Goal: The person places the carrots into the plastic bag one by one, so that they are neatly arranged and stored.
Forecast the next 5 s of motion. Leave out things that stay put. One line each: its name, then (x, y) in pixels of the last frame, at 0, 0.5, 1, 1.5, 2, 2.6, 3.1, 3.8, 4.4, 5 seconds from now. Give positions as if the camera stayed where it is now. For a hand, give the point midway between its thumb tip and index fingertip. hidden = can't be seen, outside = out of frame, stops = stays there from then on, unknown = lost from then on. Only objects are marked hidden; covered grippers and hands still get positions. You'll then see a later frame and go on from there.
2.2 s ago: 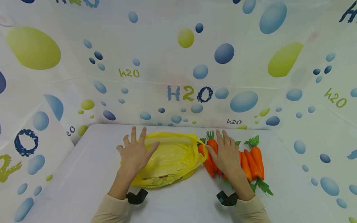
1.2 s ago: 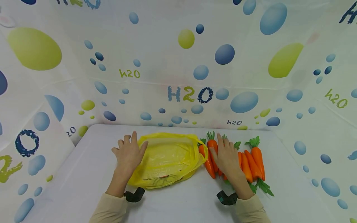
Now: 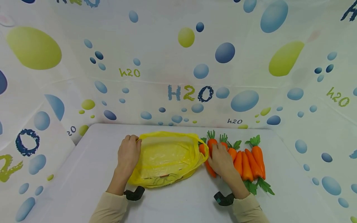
orange carrot with broad leaves: (207, 160) (207, 160) (207, 160) (205, 158) (205, 158) (207, 156) (212, 151) (214, 145) (214, 142) (212, 138)
right hand: (207, 153) (205, 156) (202, 157) (200, 158) (199, 157) (201, 155) (206, 149) (212, 145) (211, 143) (210, 140)

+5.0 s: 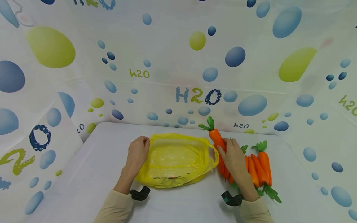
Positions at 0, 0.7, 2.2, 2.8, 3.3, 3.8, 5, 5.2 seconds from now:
orange carrot with broad leaves: (219, 141) (213, 135) (182, 142) (178, 146) stops
right hand: (216, 143) (211, 137) (182, 144) (177, 147) stops

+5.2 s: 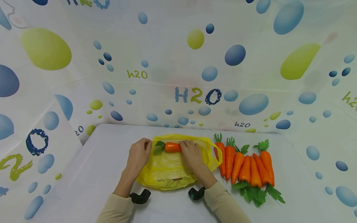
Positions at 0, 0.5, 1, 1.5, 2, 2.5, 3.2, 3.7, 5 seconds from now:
right hand: (176, 146) (175, 146) (176, 145) (180, 141) (188, 136) (199, 132) (212, 130) (215, 132) (216, 146)

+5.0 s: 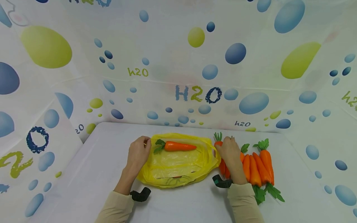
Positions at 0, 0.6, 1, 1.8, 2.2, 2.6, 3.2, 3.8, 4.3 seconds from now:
orange carrot with thin green stalks: (221, 154) (219, 153) (219, 152) (219, 152) (220, 148) (221, 144) (222, 139) (220, 134) (217, 133)
right hand: (217, 145) (214, 148) (212, 150) (212, 149) (213, 145) (215, 140) (216, 134) (215, 130) (211, 129)

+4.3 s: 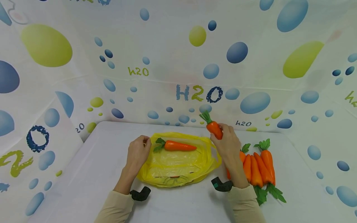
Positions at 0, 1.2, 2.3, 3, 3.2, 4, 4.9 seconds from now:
orange carrot with thin green stalks: (218, 133) (198, 136) (178, 147) (177, 153) (176, 153) (175, 153) (174, 152)
right hand: (212, 129) (191, 135) (171, 147) (167, 153) stops

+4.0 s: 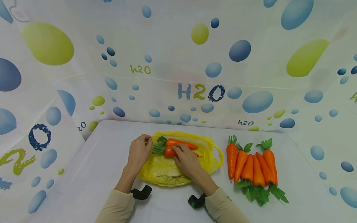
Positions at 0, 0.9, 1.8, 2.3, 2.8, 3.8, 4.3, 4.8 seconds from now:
right hand: (169, 152) (168, 152) (169, 149) (174, 144) (182, 138) (199, 130) (208, 129) (216, 129)

